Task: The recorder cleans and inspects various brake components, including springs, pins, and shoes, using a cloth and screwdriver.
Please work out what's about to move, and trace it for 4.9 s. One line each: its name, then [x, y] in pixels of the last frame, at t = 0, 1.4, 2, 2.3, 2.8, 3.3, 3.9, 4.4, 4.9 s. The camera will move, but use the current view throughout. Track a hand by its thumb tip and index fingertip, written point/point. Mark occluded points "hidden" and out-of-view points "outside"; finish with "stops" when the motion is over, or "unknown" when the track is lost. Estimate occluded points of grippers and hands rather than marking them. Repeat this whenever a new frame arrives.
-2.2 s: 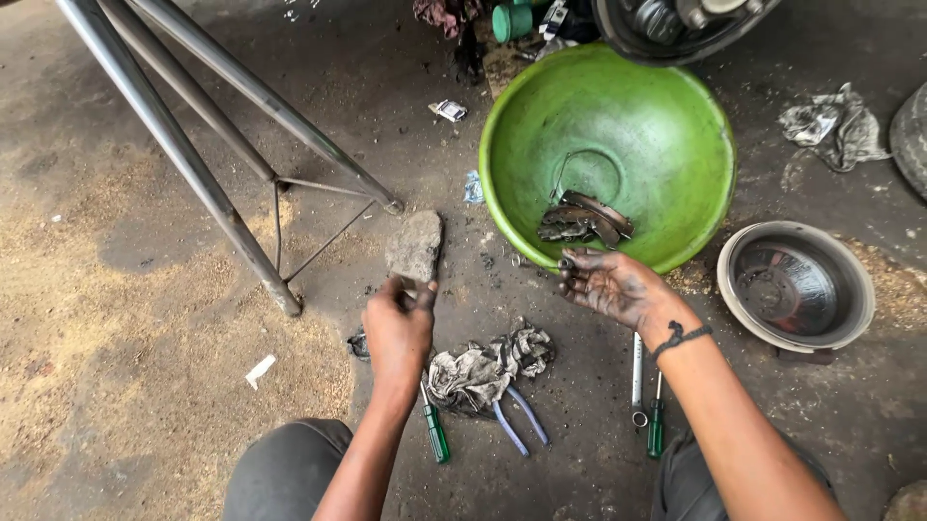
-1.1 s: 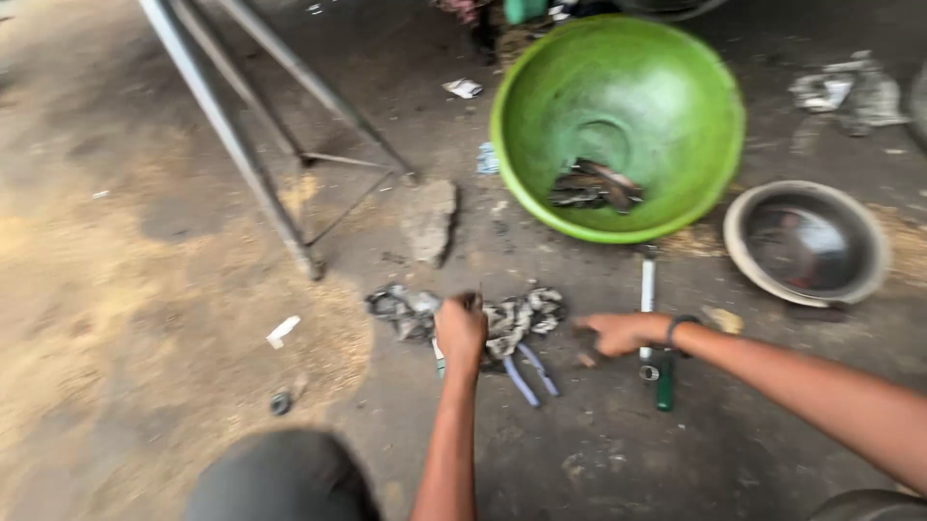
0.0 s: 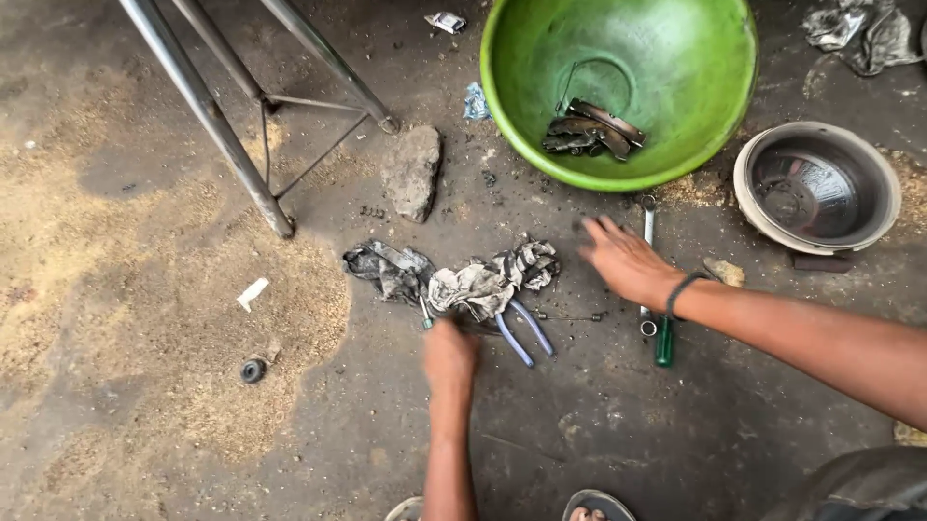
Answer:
green-handled screwdriver: [427, 318] [445, 305] [457, 287] [549, 366] stops
green-handled screwdriver: [665, 339] [665, 339] [665, 339] [665, 339] [607, 285] [610, 251] [615, 257] [593, 271] [554, 261]
small metal spring cap: hidden hidden hidden hidden [731, 257] [678, 264] [664, 271] [633, 272] [623, 258]
left hand: [464, 323]/[461, 317] [433, 316]/[415, 312] [425, 298]/[404, 300] [586, 315]/[581, 306] [593, 294]/[588, 278] [563, 254]/[544, 225] [582, 257]/[568, 228] [554, 271]/[542, 248] [507, 262]/[497, 244]
right hand: [617, 269]/[584, 247] [552, 333]/[548, 299] [564, 315]/[564, 302] [670, 285]/[663, 267] [738, 276]/[737, 256] [688, 278]/[684, 255] [672, 285]/[669, 266] [652, 284]/[647, 267] [704, 238]/[706, 227]

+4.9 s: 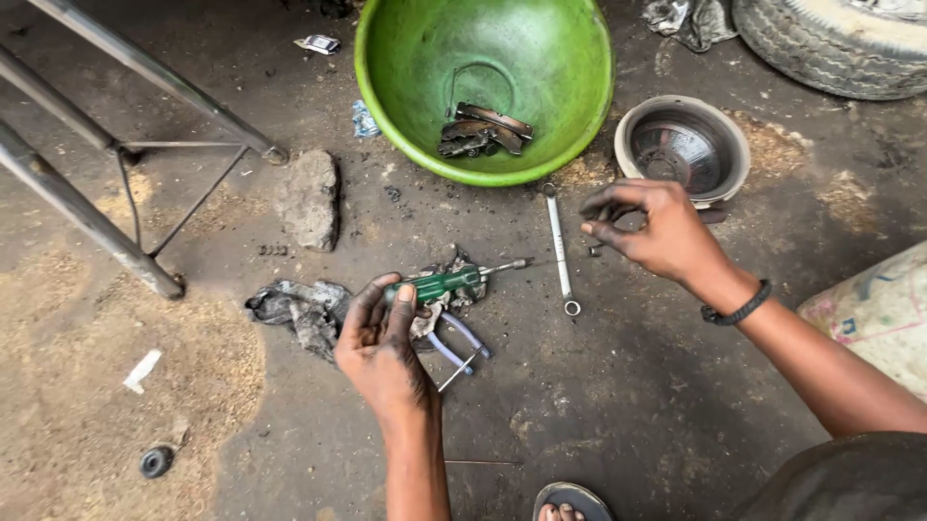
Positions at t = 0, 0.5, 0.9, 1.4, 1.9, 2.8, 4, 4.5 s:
green-handled screwdriver: [452, 281] [403, 298] [418, 296] [445, 317] [444, 311] hidden [354, 398] [354, 398]
thin metal brake pin: hidden hidden [498, 276] [497, 274] [513, 254] [600, 180] [530, 266] [531, 255]
left hand: [408, 291]/[395, 275] [354, 306]/[348, 294] [373, 304]/[365, 292] [417, 314]/[423, 316] [447, 326]/[439, 308] [326, 360]/[329, 325] [514, 299]/[505, 275] [514, 297]/[489, 274]
right hand: [586, 230]/[586, 220] [526, 256]/[515, 249] [514, 283]/[517, 278] [508, 265]/[512, 258] [535, 240]/[534, 247] [661, 203]/[636, 177] [544, 242]/[554, 236] [547, 238]/[549, 262]

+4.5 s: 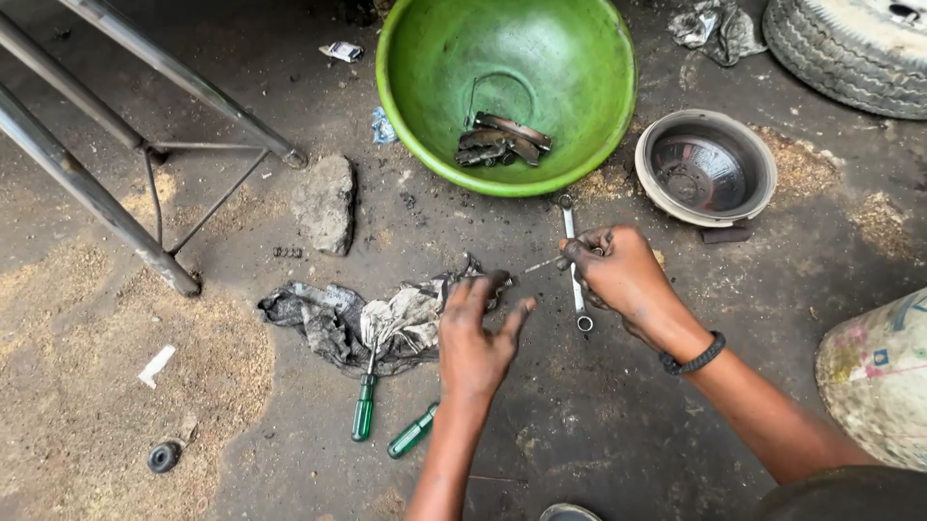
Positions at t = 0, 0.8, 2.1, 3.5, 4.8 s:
crumpled greasy white rag: [407, 314] [407, 314] [425, 326] [453, 308] [473, 305]
thin metal brake pin: [547, 262] [484, 251] hidden hidden hidden
left hand: [529, 304]/[505, 280] [450, 286]/[447, 286] [412, 360]/[407, 350] [426, 350]/[436, 345] [363, 406]/[349, 392]
right hand: [564, 246]/[566, 270] [480, 280]/[484, 266] [448, 294]/[453, 294] [473, 292]/[472, 281] [503, 296]/[496, 283]

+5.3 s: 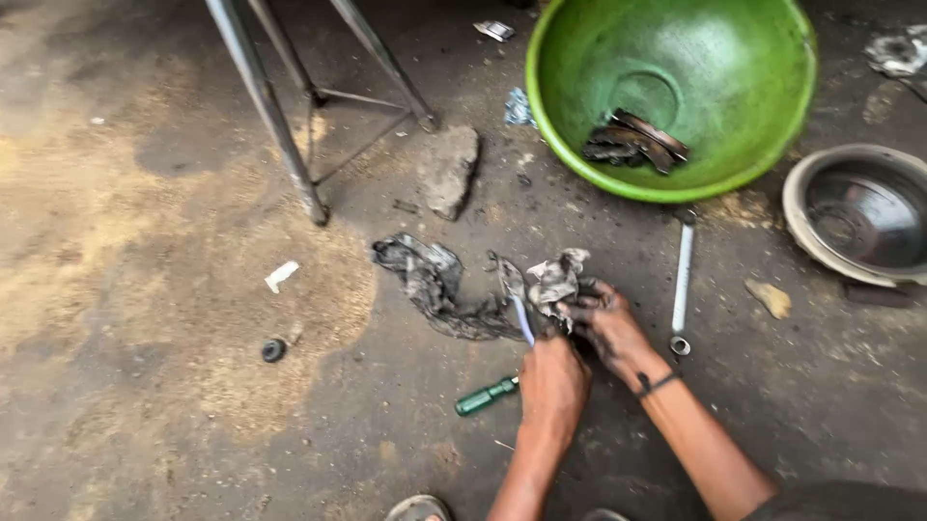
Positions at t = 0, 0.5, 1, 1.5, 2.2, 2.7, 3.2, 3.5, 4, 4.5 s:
green-handled screwdriver: [523, 334] [604, 325] [468, 314] [465, 318] [470, 297] [499, 285] [497, 287] [497, 283] [498, 288] [511, 288]
crumpled greasy white rag: [561, 287] [621, 286] [612, 282] stops
left hand: [563, 348]/[559, 342] [598, 350]/[598, 350] [471, 325]/[463, 318] [469, 328]/[456, 316] [472, 307]/[463, 295] [500, 300]/[490, 276] [496, 297]/[488, 279] [499, 297]/[490, 276] [499, 302]/[494, 287] [506, 303]/[502, 283]
right hand: [563, 308]/[568, 286] [625, 280]/[634, 267] [494, 298]/[512, 284] [491, 285]/[492, 259] [520, 265]/[519, 258] [531, 268]/[526, 261] [528, 270]/[522, 265] [518, 274]/[517, 268] [514, 289]/[515, 283] [526, 305]/[524, 295]

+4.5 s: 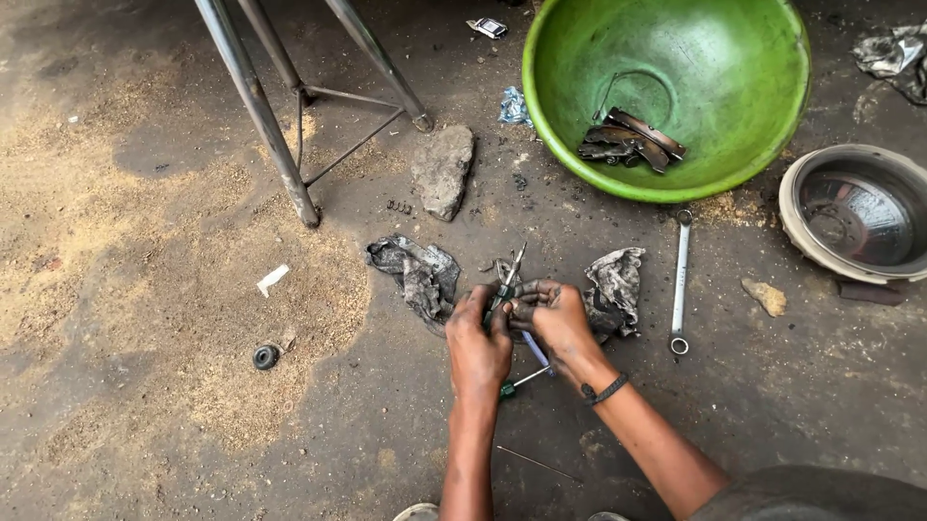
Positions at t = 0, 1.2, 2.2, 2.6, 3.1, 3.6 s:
green-handled screwdriver: [504, 291] [412, 335] [412, 335] hidden hidden hidden
dark brown sandpaper piece: [871, 292] [871, 292] [871, 292] [871, 292] [871, 300] [840, 304]
left hand: [499, 306]/[494, 286] [472, 354]/[453, 326] [538, 285]/[536, 268] [512, 245]/[485, 224] [629, 267]/[617, 257] [714, 185]/[705, 157]
right hand: [517, 307]/[515, 298] [672, 319]/[673, 306] [659, 276]/[656, 277] [680, 128]/[703, 118] [876, 284]/[871, 301] [833, 314]/[848, 322]

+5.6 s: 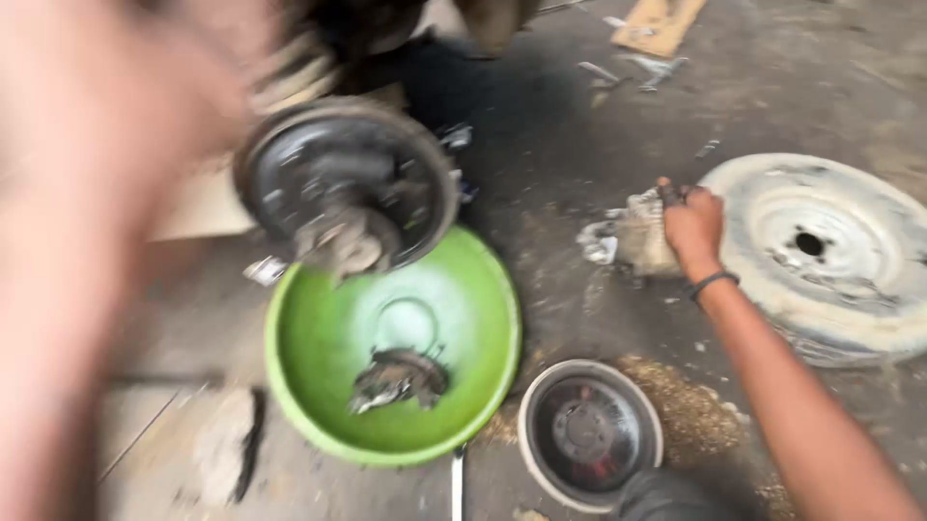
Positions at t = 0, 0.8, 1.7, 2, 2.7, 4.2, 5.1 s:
beige striped cloth: [647, 234] [322, 363] [402, 406] [409, 414] [362, 447] [519, 341] [585, 464]
left hand: [299, 173]/[252, 67] [268, 327]/[319, 306] [414, 344]/[433, 346] [380, 345]/[385, 341] [316, 380]/[316, 343] [502, 455]/[490, 403] [548, 431]/[533, 405]
right hand: [646, 201]/[652, 217] [388, 366]/[303, 391] [399, 422]/[403, 386] [441, 364]/[426, 378] [458, 384]/[454, 351] [611, 289]/[606, 281] [632, 406]/[628, 403]

